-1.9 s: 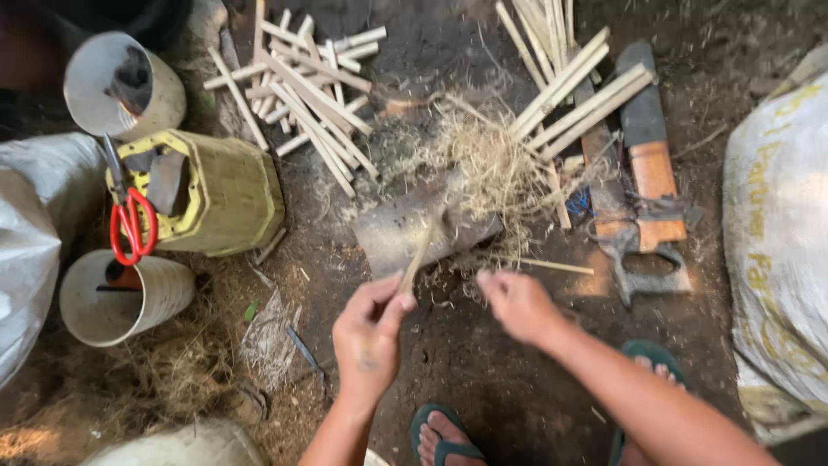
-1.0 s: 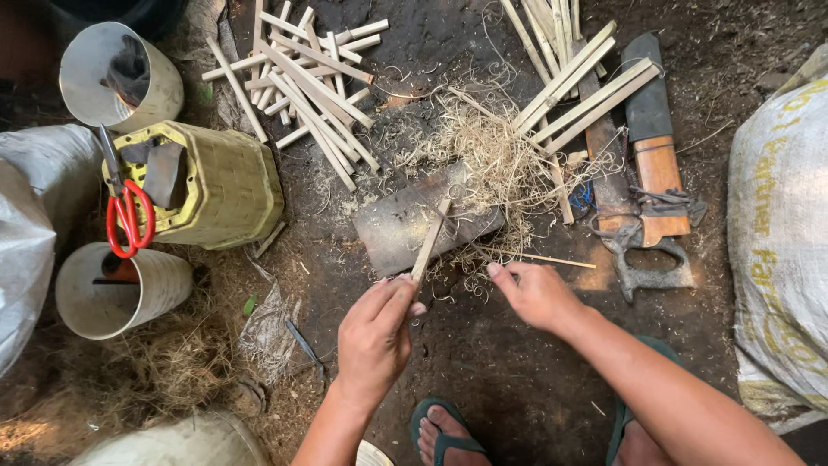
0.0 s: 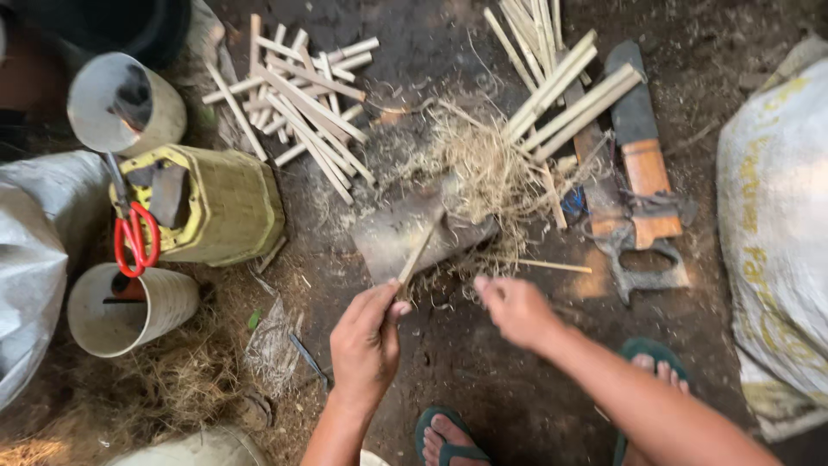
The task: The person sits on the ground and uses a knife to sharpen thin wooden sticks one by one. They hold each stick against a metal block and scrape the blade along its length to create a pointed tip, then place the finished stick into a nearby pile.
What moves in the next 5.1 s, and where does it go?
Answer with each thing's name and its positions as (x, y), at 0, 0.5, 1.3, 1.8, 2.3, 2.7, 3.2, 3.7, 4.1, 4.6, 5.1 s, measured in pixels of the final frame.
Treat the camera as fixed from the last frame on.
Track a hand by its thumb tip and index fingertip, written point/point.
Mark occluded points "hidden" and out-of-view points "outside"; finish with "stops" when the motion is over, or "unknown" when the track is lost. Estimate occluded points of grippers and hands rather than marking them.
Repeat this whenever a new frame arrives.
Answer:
long dark-bladed knife: (453, 254) (448, 251) (398, 261) (391, 259) (462, 234) (406, 257) (469, 232) (396, 268) (391, 261) (446, 261) (469, 235)
left hand: (406, 299)/(395, 282) (399, 295)/(390, 279) (391, 289)/(383, 278) (392, 292)/(384, 277) (389, 286)/(386, 278) (380, 282)/(390, 293) (375, 287)/(393, 279) (385, 287)/(390, 287) (381, 289)/(387, 289) (375, 291)/(382, 290) (383, 295)/(388, 293)
right hand: (481, 277)/(493, 307) (477, 277)/(482, 282) (458, 306)/(469, 312) (459, 310)/(471, 316) (487, 269)/(499, 286) (457, 306)/(470, 326) (491, 260)/(512, 281) (452, 308)/(464, 324) (460, 306)/(480, 318) (473, 284)/(482, 293) (492, 264)/(507, 289)

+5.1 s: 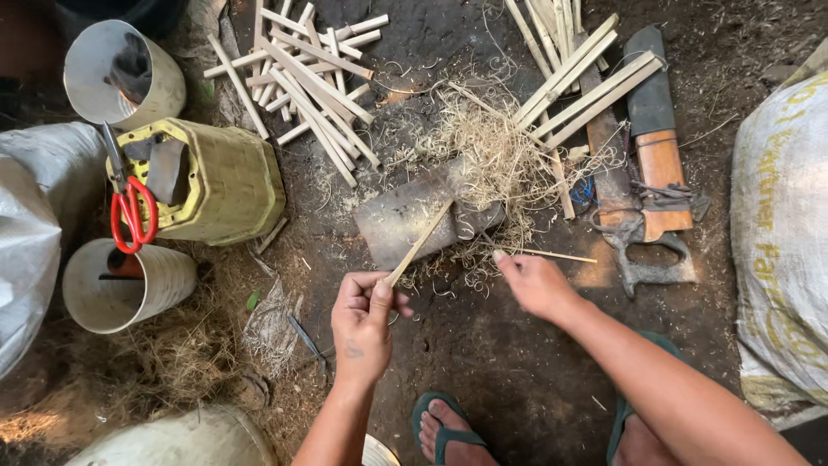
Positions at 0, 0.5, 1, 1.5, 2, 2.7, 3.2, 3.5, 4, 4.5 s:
thin wooden stick: (419, 243) (422, 241) (418, 238) (421, 235) (428, 241) (424, 248) (431, 244) (436, 241) (432, 246) (430, 247)
long dark-bladed knife: (472, 227) (471, 222) (452, 248) (382, 270) (391, 269) (469, 213) (462, 236) (408, 266) (437, 239) (469, 225)
left hand: (385, 282)/(390, 281) (392, 285)/(394, 280) (380, 279)/(387, 277) (378, 283)/(383, 280) (398, 295)/(395, 289) (395, 295)/(394, 284) (410, 301)/(406, 289) stops
right hand: (494, 255)/(509, 281) (492, 247)/(513, 273) (480, 273)/(492, 288) (453, 311)/(470, 318) (462, 308)/(476, 314) (498, 246)/(512, 259) (489, 264)/(500, 277) (475, 304)/(488, 310) (485, 275)/(506, 285) (487, 265)/(503, 278)

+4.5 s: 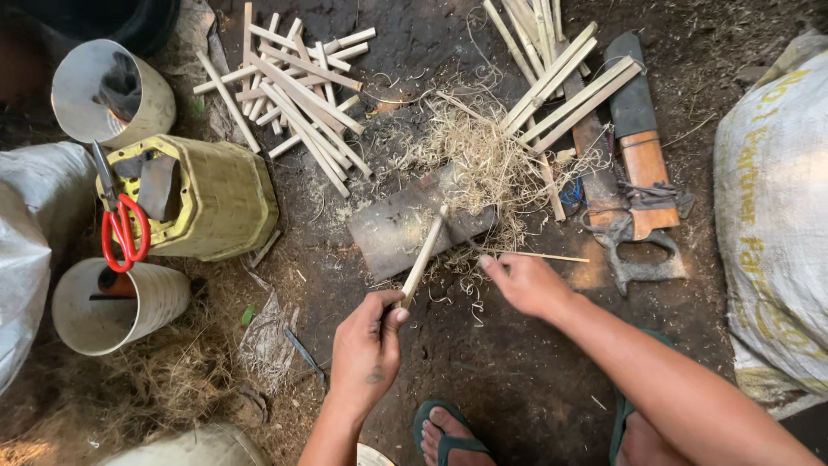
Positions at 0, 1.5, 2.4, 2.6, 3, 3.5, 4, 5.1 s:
thin wooden stick: (423, 258) (416, 252) (369, 280) (371, 307) (400, 282) (414, 254) (383, 273) (411, 260)
long dark-bladed knife: (461, 234) (467, 226) (452, 215) (442, 222) (433, 244) (433, 244) (470, 217) (452, 250)
left hand: (402, 307)/(398, 295) (386, 293)/(390, 291) (270, 279)/(300, 290) (263, 262)/(297, 281) (320, 249)/(335, 261) (402, 330)/(402, 292) (354, 332)/(368, 302) (381, 301)/(384, 295)
right hand: (479, 273)/(495, 286) (490, 259)/(507, 275) (481, 259)/(509, 239) (467, 258)/(491, 226) (418, 317)/(411, 318) (425, 279)/(406, 288) (512, 272)/(528, 253) (477, 288)/(484, 284)

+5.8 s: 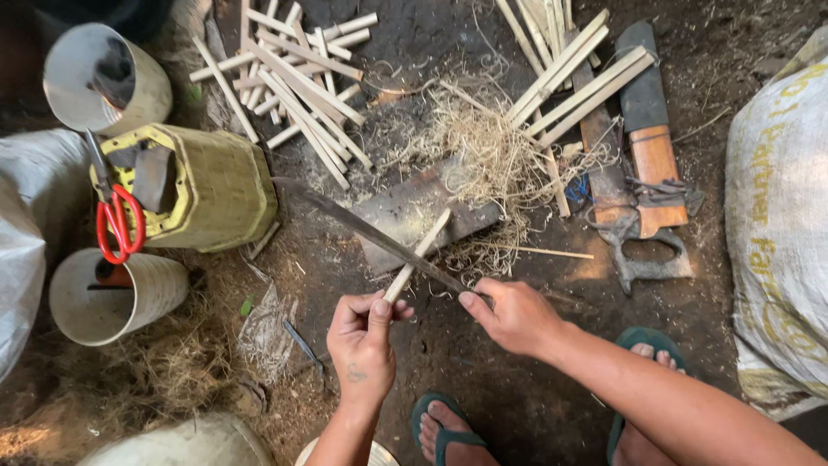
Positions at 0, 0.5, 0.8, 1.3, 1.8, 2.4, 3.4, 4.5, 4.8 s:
thin wooden stick: (417, 256) (418, 259) (417, 254) (415, 240) (406, 223) (409, 226) (414, 228) (412, 230) (411, 238)
long dark-bladed knife: (408, 256) (466, 241) (438, 245) (464, 227) (443, 217) (438, 215) (446, 180) (445, 216) (437, 189)
left hand: (381, 303)/(385, 302) (382, 301)/(387, 302) (387, 297)/(390, 294) (396, 263)/(394, 264) (390, 233)/(387, 238) (401, 232)/(394, 242) (398, 239)/(395, 246) (401, 248)/(396, 253) (389, 272)/(389, 267)
right hand: (468, 292)/(487, 300) (484, 269)/(495, 277) (477, 287)/(490, 299) (493, 263)/(499, 296) (471, 258)/(480, 280) (465, 254)/(478, 280) (459, 248)/(460, 255) (469, 261)/(476, 276) (465, 253)/(472, 266)

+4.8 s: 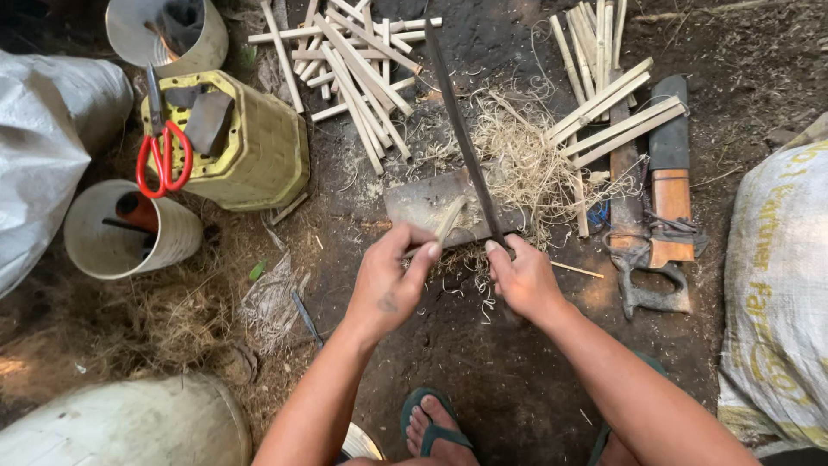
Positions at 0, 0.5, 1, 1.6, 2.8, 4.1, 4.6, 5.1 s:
thin wooden stick: (448, 224) (499, 216) (495, 243) (469, 272) (452, 245) (463, 231) (464, 233) (474, 233)
long dark-bladed knife: (479, 184) (435, 243) (558, 190) (515, 184) (451, 252) (469, 242) (482, 241) (475, 245)
left hand: (434, 247)/(430, 244) (439, 283)/(433, 282) (507, 291)/(484, 287) (449, 297)/(452, 288) (431, 259)/(424, 265) (433, 251)/(415, 268) (439, 251)/(423, 265) (445, 255)/(428, 263)
right hand: (491, 250)/(493, 264) (486, 290)/(492, 286) (543, 243)/(555, 247) (499, 251)/(510, 254) (458, 295)/(471, 291) (485, 278)/(489, 293) (496, 271)/(497, 288) (495, 271)/(495, 287)

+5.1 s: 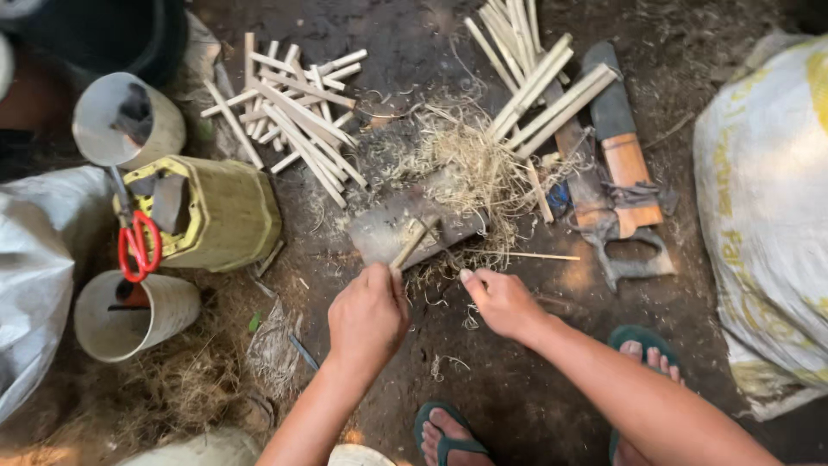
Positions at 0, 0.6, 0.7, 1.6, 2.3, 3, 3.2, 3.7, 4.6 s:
thin wooden stick: (413, 245) (405, 240) (410, 235) (413, 239) (416, 242) (403, 235) (394, 229) (394, 244) (415, 241)
long dark-bladed knife: (444, 246) (449, 238) (407, 242) (379, 255) (459, 237) (421, 243) (457, 223) (446, 236) (433, 248)
left hand: (396, 271)/(383, 282) (395, 267)/(381, 281) (393, 264)/(379, 279) (379, 288)/(379, 278) (383, 287)/(384, 273) (378, 267)/(368, 280) (361, 256)/(357, 240) (366, 255)/(370, 256) (389, 267)/(377, 264)
right hand: (466, 268)/(475, 282) (468, 266)/(476, 282) (458, 283)/(467, 292) (448, 292)/(463, 305) (475, 261)/(486, 272) (463, 275)/(480, 291) (481, 255)/(494, 270) (468, 265)/(480, 281) (463, 278)/(477, 293)

